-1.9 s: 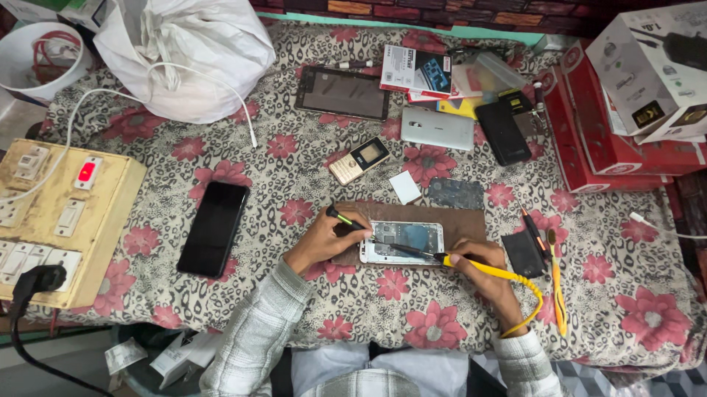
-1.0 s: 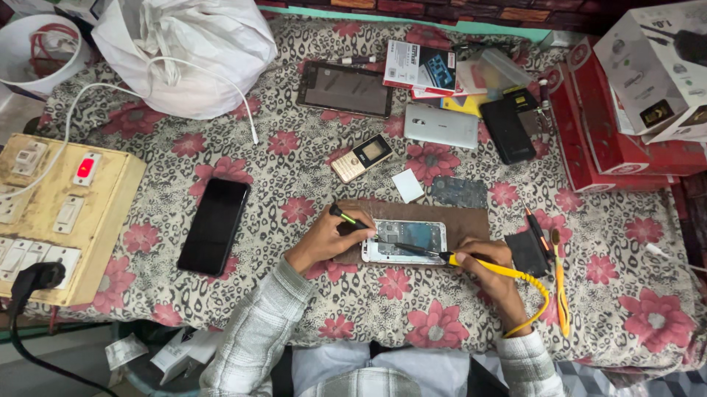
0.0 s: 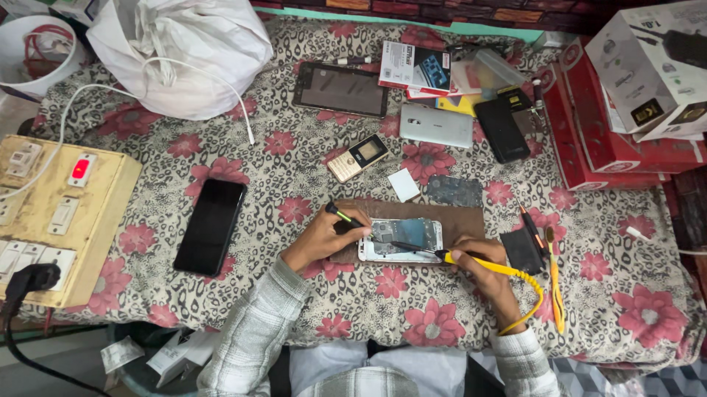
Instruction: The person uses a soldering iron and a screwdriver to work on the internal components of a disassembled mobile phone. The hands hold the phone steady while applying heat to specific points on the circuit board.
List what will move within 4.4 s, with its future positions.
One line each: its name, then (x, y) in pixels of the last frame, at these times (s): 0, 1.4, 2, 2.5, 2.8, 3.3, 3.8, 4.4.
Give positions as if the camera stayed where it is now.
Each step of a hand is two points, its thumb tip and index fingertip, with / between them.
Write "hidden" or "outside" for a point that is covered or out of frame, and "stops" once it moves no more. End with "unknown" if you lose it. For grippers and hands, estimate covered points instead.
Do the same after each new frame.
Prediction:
black and green screwdriver: (350, 221) (352, 218) (349, 240) stops
left hand: (369, 233)/(369, 230) (368, 230)/(369, 226) (366, 246)/(366, 239) stops

